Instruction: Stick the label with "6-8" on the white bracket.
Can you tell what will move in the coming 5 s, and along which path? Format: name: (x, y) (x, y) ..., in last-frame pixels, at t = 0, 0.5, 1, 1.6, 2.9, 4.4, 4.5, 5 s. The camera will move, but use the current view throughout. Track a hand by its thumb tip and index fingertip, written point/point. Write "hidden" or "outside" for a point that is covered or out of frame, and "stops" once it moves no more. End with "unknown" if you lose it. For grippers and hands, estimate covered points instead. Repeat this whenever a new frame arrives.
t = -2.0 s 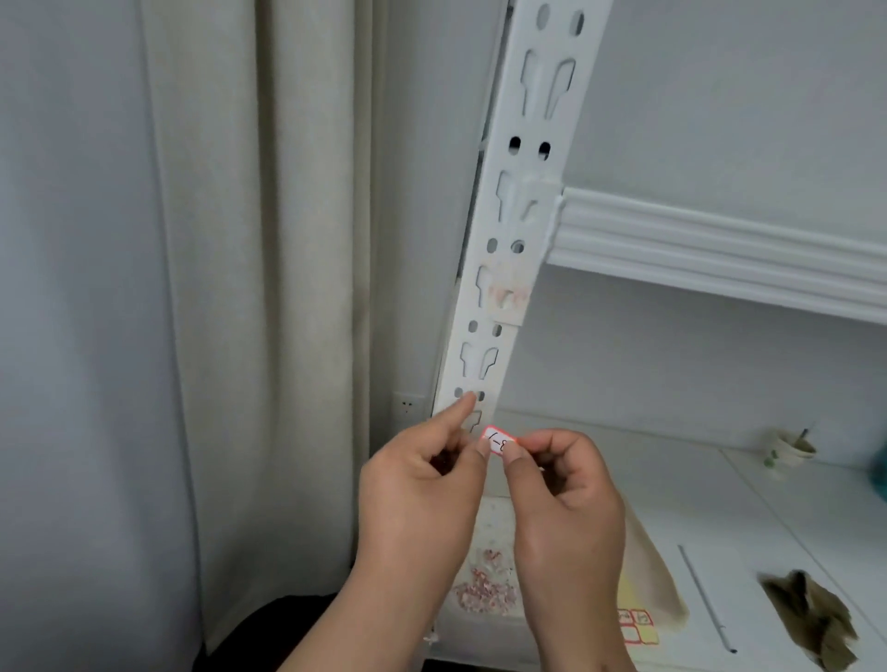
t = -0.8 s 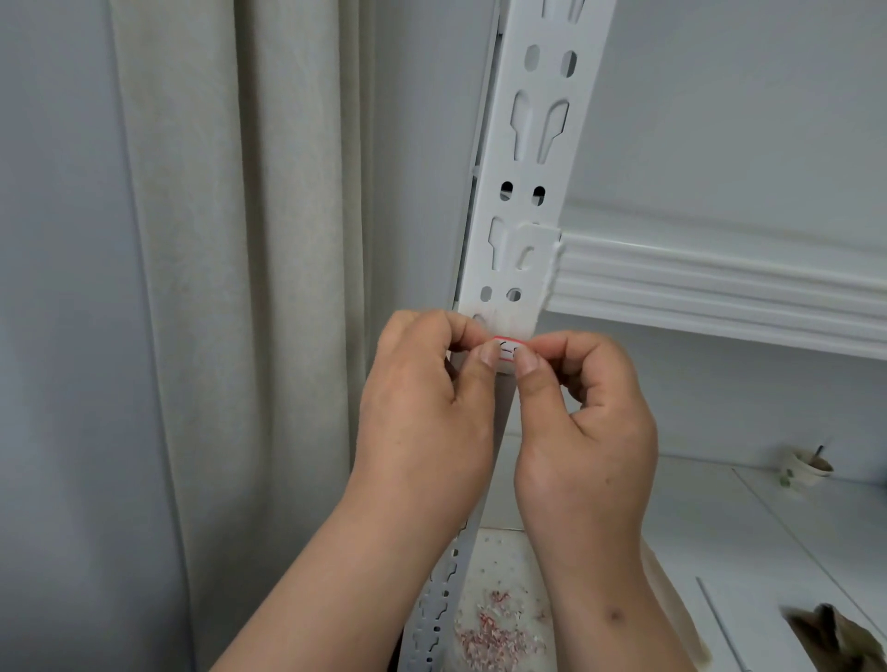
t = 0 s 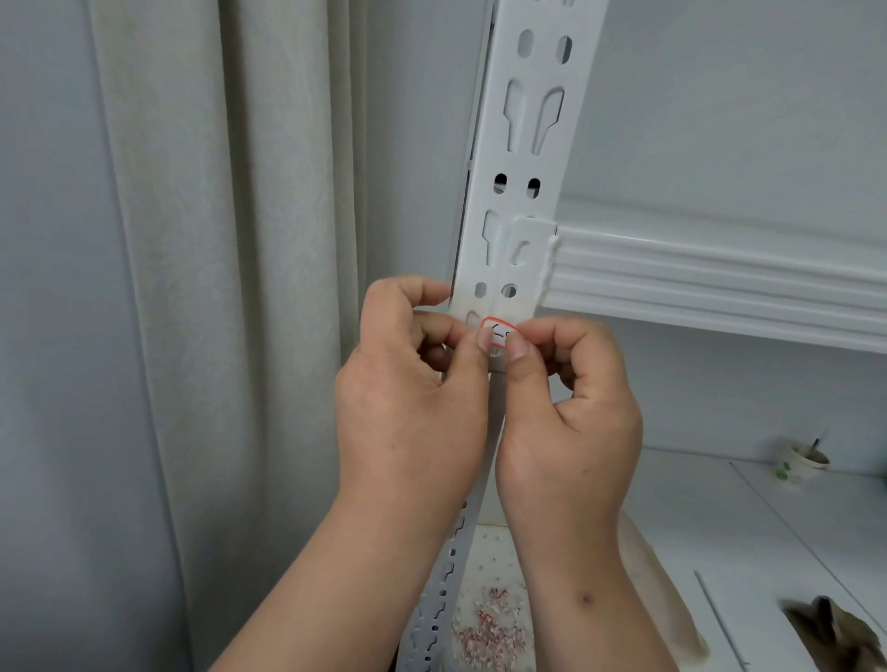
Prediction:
left hand: (498, 324)/(462, 302) (497, 331)/(444, 304) (502, 324)/(453, 300) (499, 321)/(451, 299) (487, 305)/(434, 270) (483, 312)/(445, 278) (480, 314)/(448, 279) (489, 314)/(454, 283)
right hand: (513, 331)/(511, 338) (512, 332)/(512, 340) (516, 326)/(523, 327) (515, 317)/(548, 306) (526, 322)/(552, 296) (520, 329)/(535, 342) (520, 313)/(525, 339) (525, 314)/(513, 331)

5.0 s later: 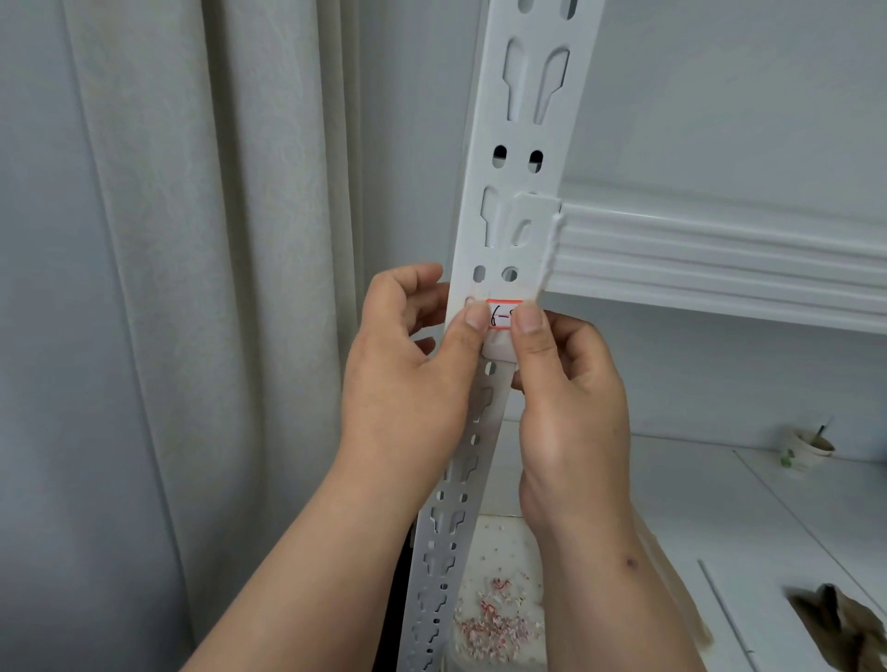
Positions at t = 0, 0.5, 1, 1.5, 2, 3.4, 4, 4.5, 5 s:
left hand: (489, 300)/(450, 267) (490, 296)/(472, 278) (490, 318)/(472, 282) (489, 322)/(476, 281) (487, 319)/(473, 287) (488, 297)/(474, 292) (478, 312)/(470, 283) (482, 303)/(475, 288) (486, 313)/(471, 286)
right hand: (526, 299)/(514, 318) (529, 314)/(500, 308) (519, 323)/(493, 304) (521, 330)/(485, 301) (514, 321)/(480, 308) (535, 300)/(478, 317) (531, 317)/(482, 303) (523, 298)/(480, 310) (513, 318)/(478, 301)

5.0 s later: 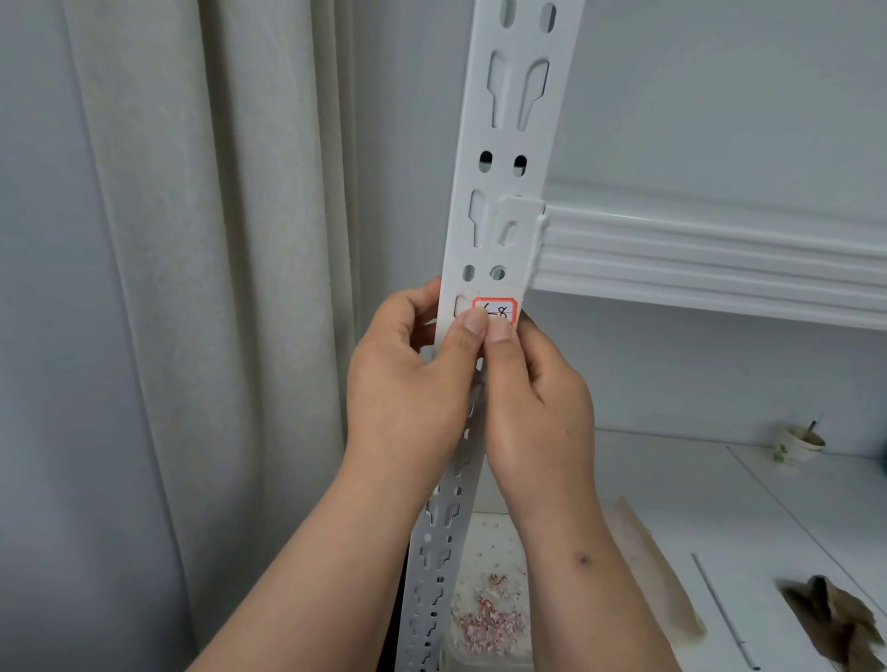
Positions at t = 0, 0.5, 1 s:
left hand: (477, 310)/(462, 285) (464, 312)/(463, 281) (451, 318)/(454, 272)
right hand: (502, 315)/(469, 299) (507, 314)/(474, 293) (497, 335)/(476, 298)

